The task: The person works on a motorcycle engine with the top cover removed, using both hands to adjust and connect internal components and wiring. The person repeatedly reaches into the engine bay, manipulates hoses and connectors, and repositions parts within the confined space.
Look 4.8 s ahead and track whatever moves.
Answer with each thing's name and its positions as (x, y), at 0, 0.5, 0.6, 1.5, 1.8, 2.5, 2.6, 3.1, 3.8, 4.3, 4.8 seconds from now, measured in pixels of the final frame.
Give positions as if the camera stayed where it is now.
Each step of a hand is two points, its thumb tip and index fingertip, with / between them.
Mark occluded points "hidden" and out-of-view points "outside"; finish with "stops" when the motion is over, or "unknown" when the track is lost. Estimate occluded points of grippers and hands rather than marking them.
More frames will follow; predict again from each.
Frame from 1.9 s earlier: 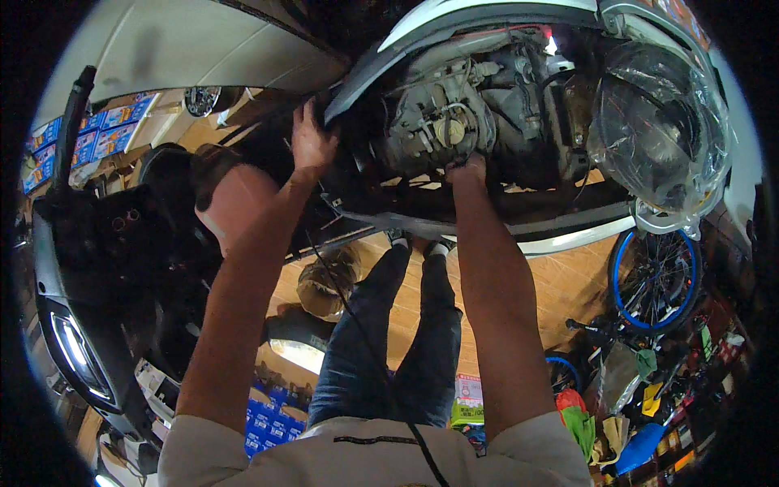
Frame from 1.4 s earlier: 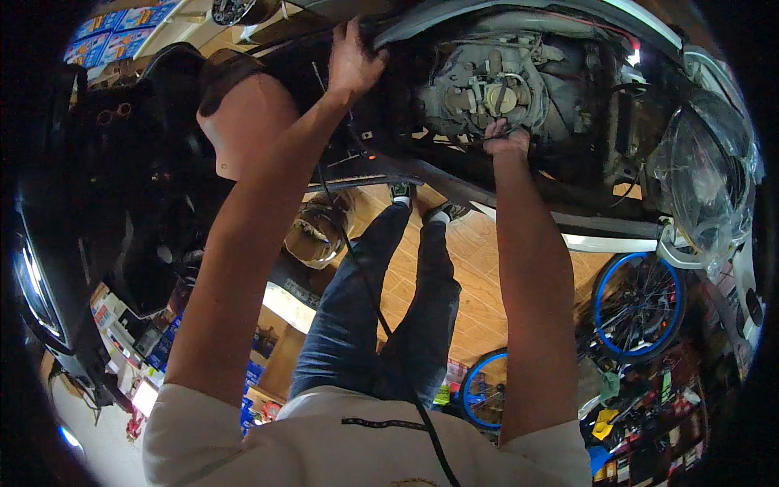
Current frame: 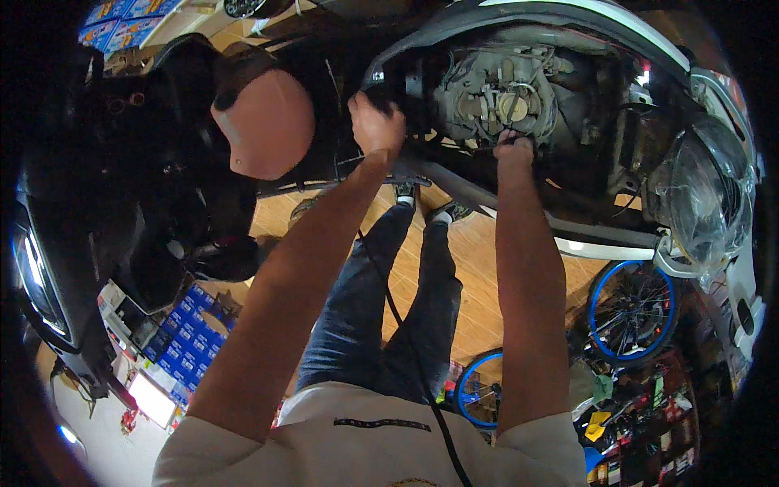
black rubber hose: (512, 139) (503, 139) (502, 136) (491, 129) (483, 127) (479, 126) (479, 127) (486, 129) (477, 128) (474, 127) (486, 128)
left hand: (391, 104)/(366, 93) (386, 104)/(359, 90) (384, 104)/(358, 90) (378, 104)/(352, 92) (375, 104)/(350, 91) stops
right hand: (526, 132)/(520, 128) (516, 134)/(514, 131) (512, 135)/(512, 131) (509, 126)/(501, 115) (507, 125)/(502, 119) (498, 126)/(494, 121) (499, 127)/(495, 123) (500, 127)/(496, 124) (493, 123)/(491, 121) (492, 126)/(489, 124) (511, 122)/(500, 119)

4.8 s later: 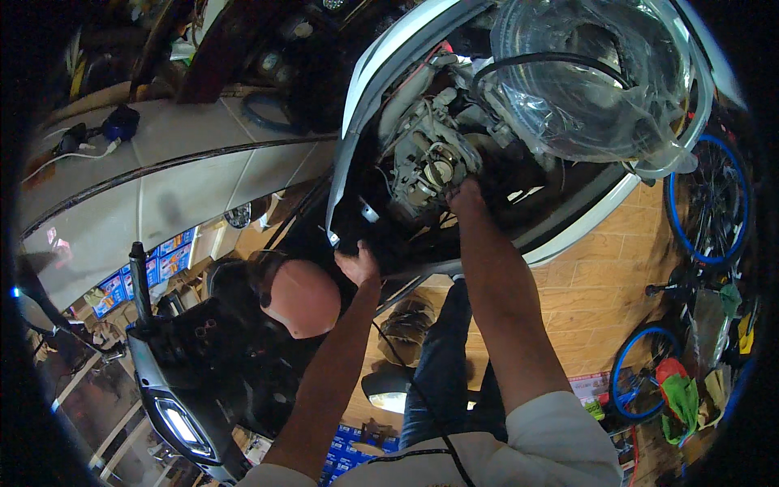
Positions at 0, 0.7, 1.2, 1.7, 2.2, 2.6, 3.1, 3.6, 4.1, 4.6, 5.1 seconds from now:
black rubber hose: (454, 190) (460, 193) (460, 193) (460, 193) (460, 193) (460, 184) (468, 175) (466, 170) (495, 176) (509, 161) (513, 155)
left hand: (362, 240)/(339, 245) (367, 238)/(345, 241) (360, 236)/(340, 239) (359, 234)/(341, 239) (355, 235)/(333, 239) (456, 216)/(456, 209) (476, 200)/(471, 200) (476, 202)/(471, 203) (506, 185)/(501, 171) (513, 167)/(514, 154) (514, 161)/(520, 153)
right hand: (468, 167)/(458, 174) (503, 190)/(503, 176) (503, 165)/(499, 162) (506, 158)/(510, 155) (507, 164)/(495, 162) (581, 196)/(572, 178) (579, 207)/(574, 178) (579, 202)/(575, 178) stops

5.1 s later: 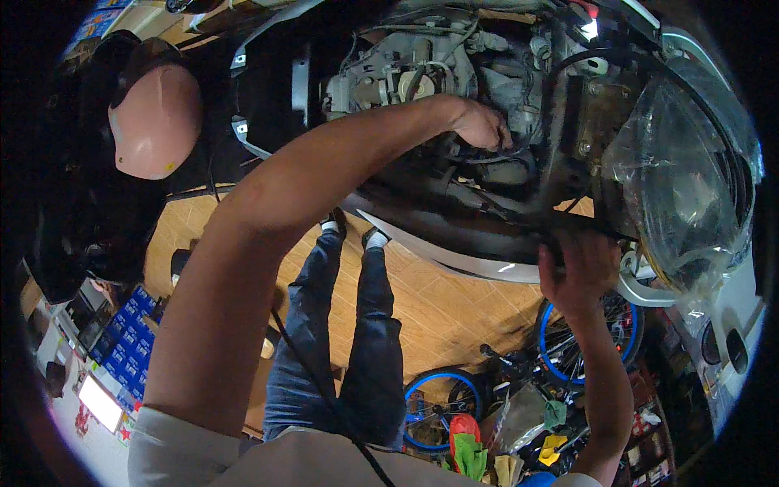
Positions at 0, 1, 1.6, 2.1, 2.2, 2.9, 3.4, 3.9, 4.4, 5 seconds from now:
black rubber hose: (502, 146) (442, 148) (471, 138) (453, 149) (447, 153) (420, 154) (407, 133) hidden hidden (398, 105)
left hand: (497, 151)/(504, 151) (295, 131)/(299, 110) (254, 190)/(254, 185) (279, 207)/(280, 195) (286, 219)/(286, 203) (401, 166)/(401, 163) (409, 164)/(409, 141) (423, 155)/(424, 145) (426, 156)/(425, 151) (400, 103)/(399, 104)
right hand: (545, 248)/(560, 229) (456, 164)/(459, 164) (462, 148)/(467, 143) (453, 165)/(455, 162) (450, 164)/(451, 161) (432, 163)/(430, 155) (507, 216)/(503, 184) (389, 266)/(393, 261) (387, 182)/(394, 175) (478, 350)/(509, 318)

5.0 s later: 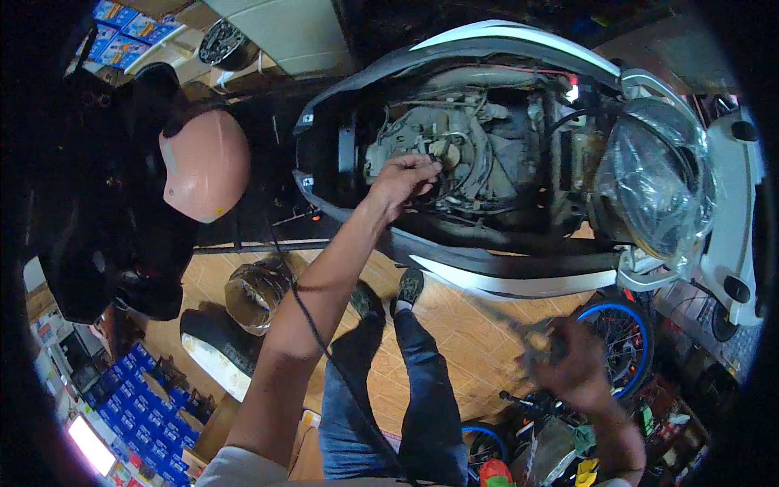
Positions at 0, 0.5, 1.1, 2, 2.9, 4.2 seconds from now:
black rubber hose: (437, 168) (447, 168) (449, 173) hidden (432, 179) (452, 201)
grey-handled scissors: (527, 332) (491, 190) (482, 184) (391, 145) (277, 217) (277, 217)
left hand: (438, 167)/(435, 167) (438, 159)/(442, 158) (443, 164)/(450, 164) (435, 173)/(437, 174) (434, 181)/(430, 176) (375, 191)/(366, 185)
right hand: (525, 358)/(545, 325) (489, 217)/(521, 185) (488, 213)/(510, 193) (434, 196)/(448, 186) (315, 271)/(320, 261) (472, 197)/(468, 193)

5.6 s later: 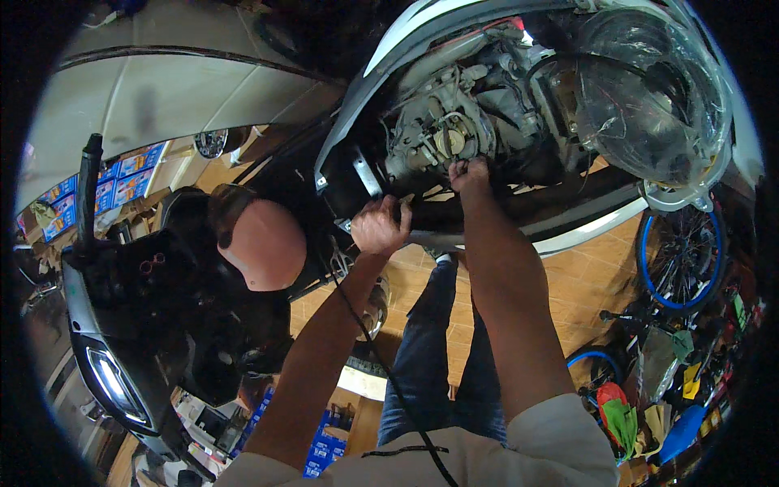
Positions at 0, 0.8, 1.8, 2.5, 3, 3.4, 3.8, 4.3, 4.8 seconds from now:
black rubber hose: (464, 168) (462, 167) (460, 167) (458, 168) (465, 171) (486, 160) (491, 158) (494, 161) (484, 165)
left hand: (405, 203)/(393, 207) (403, 203)/(393, 207) (403, 204)/(392, 206) (401, 206)/(391, 206) (410, 207)/(396, 206) (409, 286)/(402, 282) (325, 231)/(321, 230) (324, 227)/(320, 226) (350, 257)/(344, 251)
right hand: (479, 154)/(467, 154) (471, 155)/(465, 155) (466, 157)/(463, 159) (468, 154)/(463, 157) (470, 156)/(469, 158) (485, 152)/(476, 149) (485, 147)/(477, 146) (488, 145)/(480, 148) (497, 154)/(486, 151)

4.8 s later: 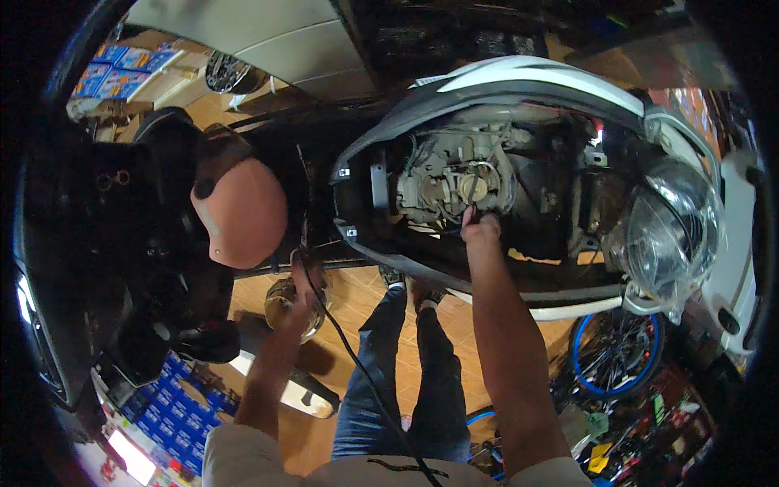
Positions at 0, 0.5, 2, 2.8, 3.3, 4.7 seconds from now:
black rubber hose: (476, 215) (481, 217) (485, 213) (492, 209) (492, 212) (478, 226)
left hand: (314, 256)/(311, 247) (474, 208)/(471, 203) (481, 213)/(483, 202) (483, 212)/(479, 202) (484, 217)/(480, 212) (470, 224)/(471, 216)
right hand: (492, 211)/(482, 204) (494, 211)/(489, 208) (494, 202)/(487, 210) (491, 214)/(493, 202) (492, 214)/(492, 209) (483, 226)/(474, 226)

